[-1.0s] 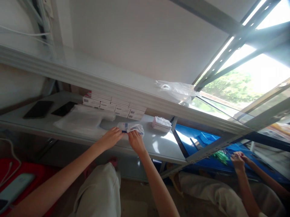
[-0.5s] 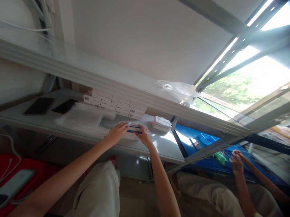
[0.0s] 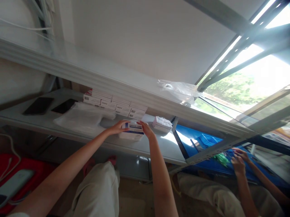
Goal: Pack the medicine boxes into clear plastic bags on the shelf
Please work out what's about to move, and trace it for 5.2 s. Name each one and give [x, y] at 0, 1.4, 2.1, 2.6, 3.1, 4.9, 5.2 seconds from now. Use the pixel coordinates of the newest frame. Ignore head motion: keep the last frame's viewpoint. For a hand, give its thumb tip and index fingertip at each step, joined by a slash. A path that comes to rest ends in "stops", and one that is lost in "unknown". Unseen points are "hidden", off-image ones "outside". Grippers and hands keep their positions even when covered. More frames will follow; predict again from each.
stack of white and blue medicine boxes: [133, 130] [131, 135] [132, 133] [131, 133] [131, 134] [134, 124] [134, 121]
left hand: [129, 130]/[131, 123] [117, 149]/[119, 139] [124, 126]/[126, 122] [126, 139]/[124, 122] [122, 142]/[125, 128] [127, 130]/[126, 115] [128, 127]/[126, 114]
right hand: [140, 121]/[137, 123] [139, 153]/[141, 144] [136, 134]/[141, 124] [133, 144]/[145, 128] [134, 145]/[139, 131] [138, 134]/[144, 119] [137, 132]/[143, 118]

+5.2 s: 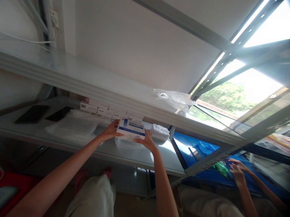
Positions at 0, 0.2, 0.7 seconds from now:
stack of white and blue medicine boxes: [131, 129] [131, 129] [126, 125]
left hand: [124, 135]/[122, 122] [124, 133]/[123, 123] [118, 129]/[118, 122]
right hand: [134, 140]/[139, 126] [135, 142]/[140, 124] [144, 139]/[146, 134]

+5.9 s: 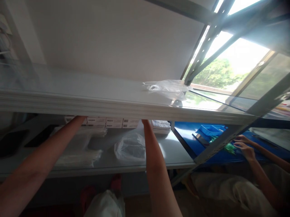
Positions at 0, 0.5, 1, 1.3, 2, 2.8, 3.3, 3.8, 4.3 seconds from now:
clear plastic bag: [130, 148] [130, 148] [130, 148] [133, 148] [131, 151] [131, 157] [136, 159] [134, 160] [126, 162]

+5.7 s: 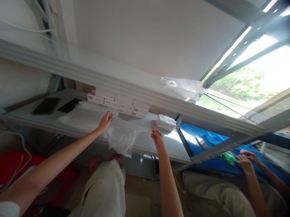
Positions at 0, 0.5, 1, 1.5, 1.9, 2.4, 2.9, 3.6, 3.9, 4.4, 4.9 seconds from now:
clear plastic bag: [125, 134] [123, 134] [134, 132] [132, 130] [131, 130] [131, 131] [135, 134] [136, 135] [136, 133] [135, 132] [136, 130]
left hand: [113, 117]/[112, 117] [113, 116]/[112, 117] [115, 133]/[114, 131] [121, 132]/[124, 129] [118, 129]/[117, 131] [112, 133]/[114, 133] [122, 131]/[129, 127] [130, 135]/[129, 126] [128, 135]/[129, 127] [130, 135]/[128, 126] [131, 126]/[131, 122]
right hand: [154, 130]/[152, 128] [149, 132]/[149, 133] [150, 135]/[152, 130] [139, 136]/[142, 131] [145, 137]/[143, 135] [155, 145]/[154, 144] [146, 143]/[144, 130] [148, 145]/[152, 140] [130, 133]/[130, 126] [141, 128]/[143, 124] [144, 129]/[146, 125]

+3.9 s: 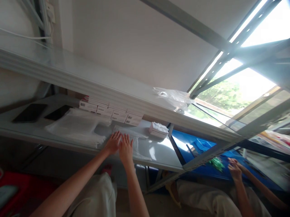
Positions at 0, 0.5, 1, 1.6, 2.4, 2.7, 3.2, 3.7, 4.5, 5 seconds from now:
clear plastic bag: [129, 142] [128, 140] [129, 139] [127, 140] [129, 143] [123, 143] [122, 150] [115, 141] [78, 126] [77, 127]
left hand: [121, 144]/[122, 135] [123, 144]/[121, 134] [124, 135]/[125, 130] [123, 135]/[124, 129] [120, 150]/[124, 140] [107, 155]/[115, 151] unknown
right hand: [123, 142]/[123, 135] [135, 136]/[136, 132] [138, 137]/[140, 133] [132, 143]/[135, 134] [148, 158]/[152, 151] [134, 148]/[135, 140] [117, 134]/[119, 133] [114, 119]/[115, 121] [72, 109]/[73, 110] [73, 109]/[73, 110]

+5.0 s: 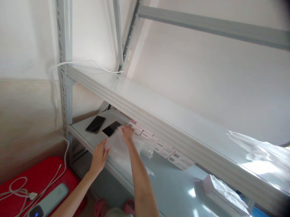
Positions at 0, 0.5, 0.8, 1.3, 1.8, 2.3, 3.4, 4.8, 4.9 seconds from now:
clear plastic bag: [123, 150] [125, 152] [125, 151] [124, 151] [124, 150] [124, 151] [124, 150] [133, 157] [133, 157]
left hand: [109, 148]/[108, 138] [109, 147]/[110, 139] [109, 146]/[108, 139] [107, 147]/[105, 144] [108, 147]/[105, 141] [105, 147]/[105, 138] [116, 145]/[117, 138] unknown
right hand: [123, 128]/[122, 128] [126, 128]/[126, 129] [124, 127]/[124, 128] [123, 125]/[122, 129] [125, 126]/[125, 127] [124, 127]/[125, 126] [123, 138]/[127, 132] [181, 199]/[179, 186] [202, 203]/[196, 190]

